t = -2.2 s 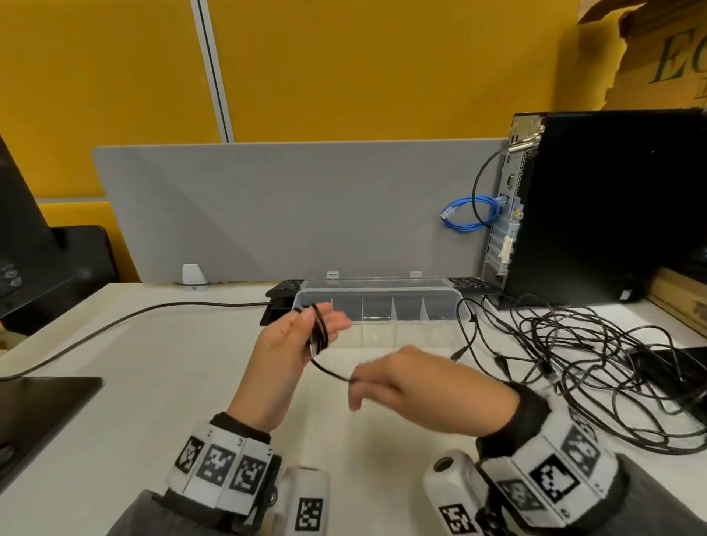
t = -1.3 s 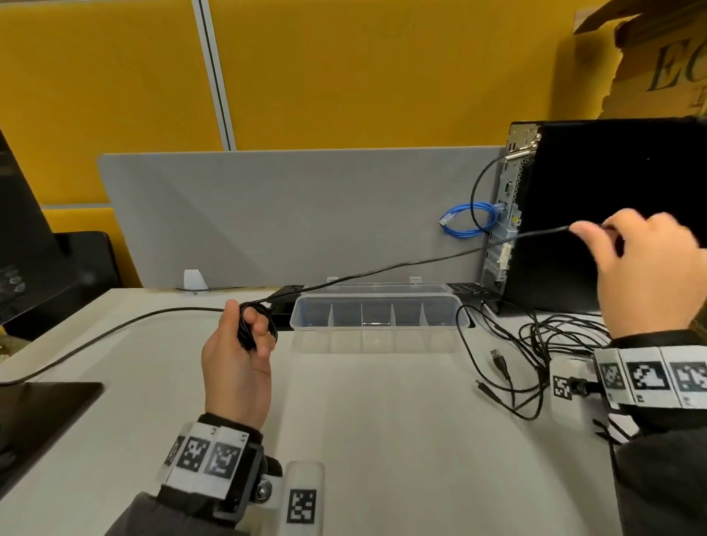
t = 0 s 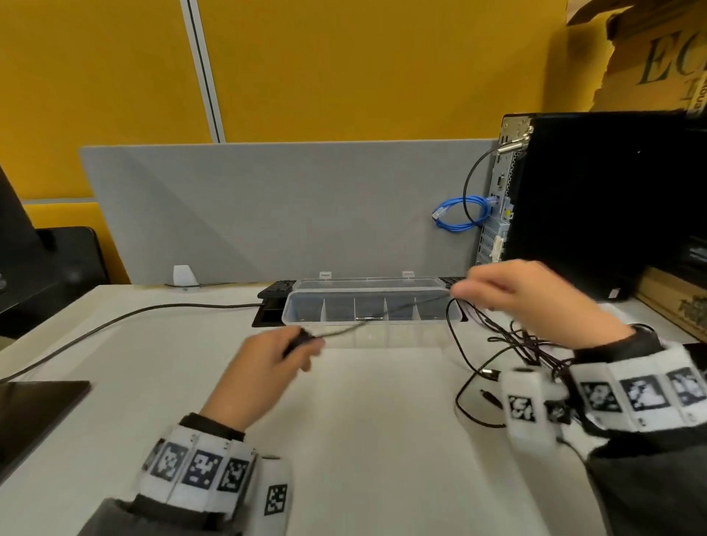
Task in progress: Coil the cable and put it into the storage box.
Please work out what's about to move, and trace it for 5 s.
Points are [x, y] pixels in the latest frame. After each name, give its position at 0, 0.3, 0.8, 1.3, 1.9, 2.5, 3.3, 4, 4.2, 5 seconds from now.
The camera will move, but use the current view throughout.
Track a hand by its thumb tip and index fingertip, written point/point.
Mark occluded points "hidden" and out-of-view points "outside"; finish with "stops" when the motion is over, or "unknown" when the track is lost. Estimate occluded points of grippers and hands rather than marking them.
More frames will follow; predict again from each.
black USB cable: [300, 340] [213, 314] [305, 357] [328, 366] [218, 311] [278, 329] [356, 382] [221, 315] [242, 326] [303, 322]
left hand: [319, 337]/[314, 359] [224, 300]/[245, 314] [321, 334]/[336, 364] [334, 326]/[357, 367] [188, 286]/[205, 294] [277, 292]/[292, 330] [361, 342]/[376, 404] [236, 294]/[250, 308] [254, 300]/[270, 320] [263, 288]/[327, 288]
right hand: [449, 287]/[474, 313] [607, 226]/[615, 250] [351, 328]/[345, 335] [346, 347]/[352, 356] [554, 214]/[586, 251] [414, 293]/[419, 245] [392, 297]/[390, 311] [484, 268]/[503, 291] [487, 275]/[511, 303] [342, 369]/[324, 373]

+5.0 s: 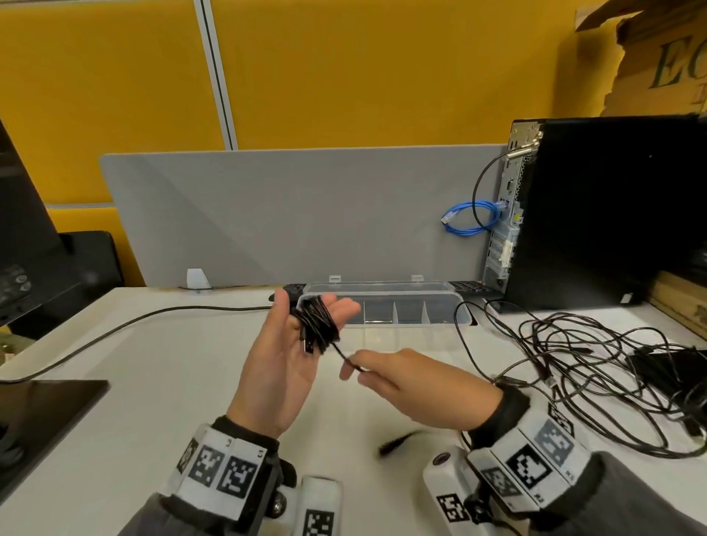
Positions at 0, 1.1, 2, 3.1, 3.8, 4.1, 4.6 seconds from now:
black USB cable: [316, 324] [356, 372] [360, 351] [338, 369] stops
left hand: [279, 290]/[340, 291] [389, 401]/[382, 399] [341, 322]/[370, 313] [328, 316]/[352, 319] [324, 314]/[344, 324] [323, 318]/[343, 330] [320, 319]/[342, 333]
right hand: [354, 371]/[336, 374] [344, 380]/[359, 362] [387, 311]/[383, 319] [363, 339]/[352, 342] [347, 362]/[346, 353] [349, 362]/[376, 352] [338, 404]/[342, 351]

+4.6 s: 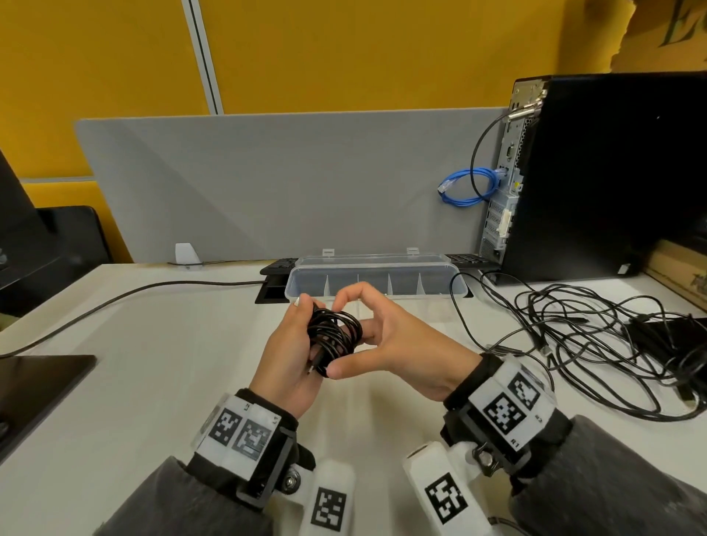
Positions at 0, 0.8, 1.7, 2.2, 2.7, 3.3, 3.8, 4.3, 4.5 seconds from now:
black USB cable: [333, 337] [344, 306] [343, 312] [352, 307] [363, 300] [361, 305] [355, 308] [360, 315] [370, 319]
left hand: [311, 289]/[334, 302] [343, 302]/[346, 287] [338, 300]/[347, 282] [357, 284]/[362, 283] [352, 276]/[368, 270] [357, 297]/[359, 266] [367, 317]/[355, 271] [383, 348]/[364, 292] [383, 348]/[357, 283]
right hand: [329, 372]/[334, 319] [358, 291]/[368, 295] [390, 321]/[362, 331] [369, 292]/[360, 318] [378, 271]/[363, 277] [360, 292]/[373, 280] [356, 296]/[368, 287] [351, 311]/[360, 306] [361, 309]/[364, 304]

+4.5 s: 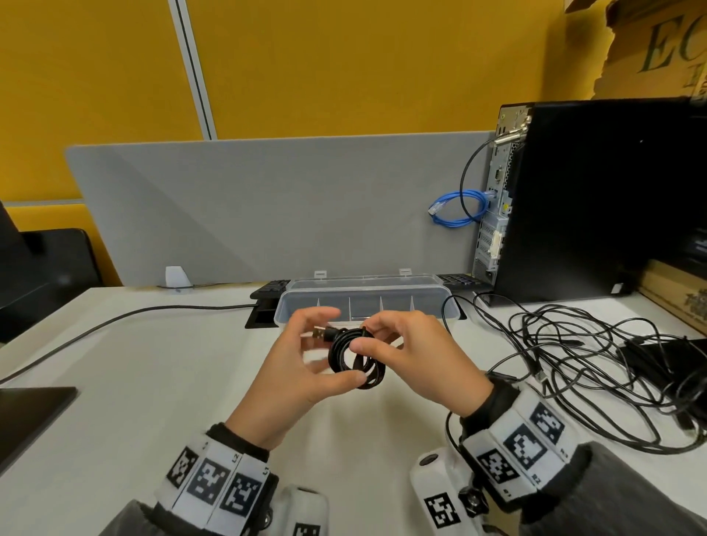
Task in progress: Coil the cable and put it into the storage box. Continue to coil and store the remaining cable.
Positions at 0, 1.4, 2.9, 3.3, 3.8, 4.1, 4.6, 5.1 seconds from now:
black USB cable: [355, 356] [285, 281] [306, 311] [312, 333] stops
black USB cable: [569, 350] [569, 350] [495, 372] [471, 257] [494, 214] [396, 278] [436, 226] [401, 228]
left hand: [370, 383]/[344, 313] [313, 308]/[293, 280] [317, 310]/[317, 297] [466, 307]/[448, 273] [360, 269]/[340, 290] [344, 247]/[345, 279] [324, 261]/[326, 289] [381, 238]/[379, 268]
right hand: [348, 340]/[352, 333] [297, 272]/[295, 271] [442, 348]/[462, 339] [480, 225]/[470, 252] [706, 139]/[706, 135] [572, 257]/[586, 260] [620, 151]/[615, 174] [449, 225]/[457, 263]

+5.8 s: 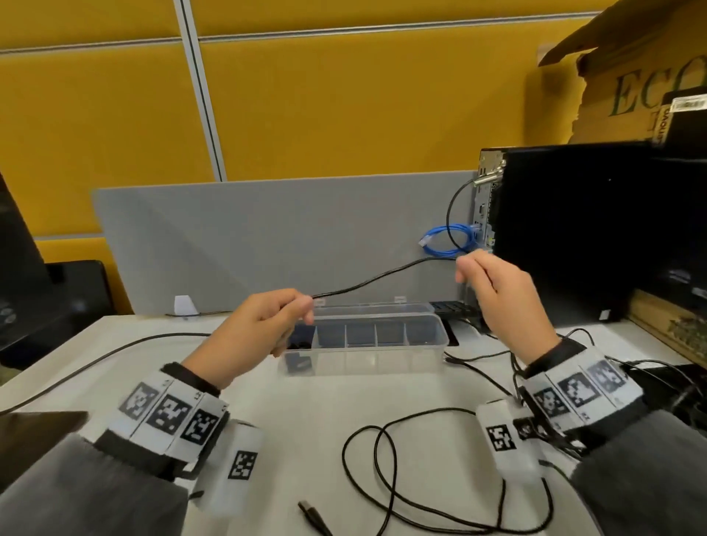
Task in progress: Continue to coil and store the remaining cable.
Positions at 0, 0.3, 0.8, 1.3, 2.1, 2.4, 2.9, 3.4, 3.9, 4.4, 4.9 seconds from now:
black USB cable: [381, 276] [344, 331] [366, 314] [381, 343] [357, 294] [342, 302] [346, 290] [341, 287] [354, 299] [368, 358] [365, 316]
left hand: [315, 294]/[315, 325] [351, 258]/[366, 238] [375, 292]/[404, 305] [345, 352]/[306, 348] [350, 315]/[358, 346] [339, 275]/[363, 272] [346, 269]/[371, 264] [336, 254]/[373, 266] [363, 266]/[395, 281] [383, 323]/[404, 364] [380, 321]/[395, 331]
right hand: [460, 261]/[457, 283] [373, 381]/[360, 387] [382, 329]/[365, 317] [464, 338]/[479, 359] [400, 304]/[401, 337] [348, 381]/[343, 384] [366, 378]/[367, 396] [385, 372]/[385, 384] [389, 351]/[395, 367] [418, 317]/[419, 333] [412, 310]/[408, 313]

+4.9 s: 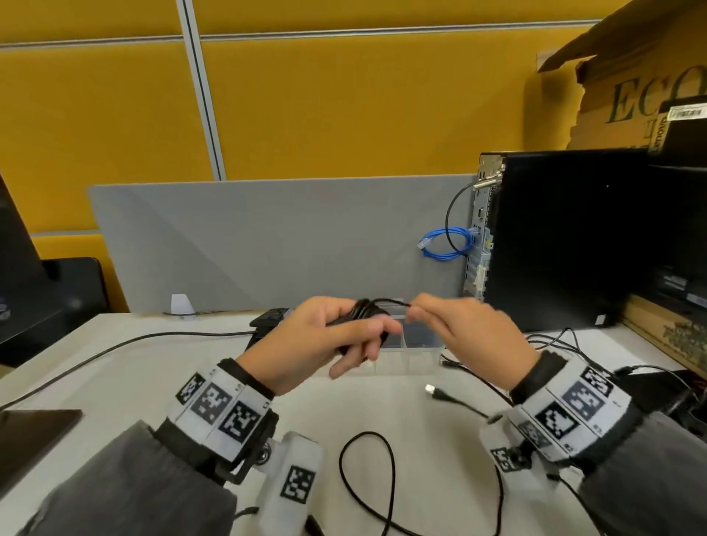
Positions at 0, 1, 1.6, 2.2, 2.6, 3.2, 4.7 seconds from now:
black USB cable: [365, 317] [354, 330] [343, 334] [333, 353] [340, 357] [342, 368] [354, 367]
left hand: [379, 322]/[394, 333] [375, 316]/[375, 339] [339, 310]/[345, 335] [323, 331]/[327, 360] [326, 333]/[329, 364] [338, 352]/[344, 375] [351, 348]/[354, 361]
right hand: [411, 312]/[407, 316] [373, 323]/[372, 337] [352, 328]/[347, 347] [376, 323]/[356, 326] [363, 342]/[344, 345] [344, 350]/[341, 330] [368, 333]/[356, 332]

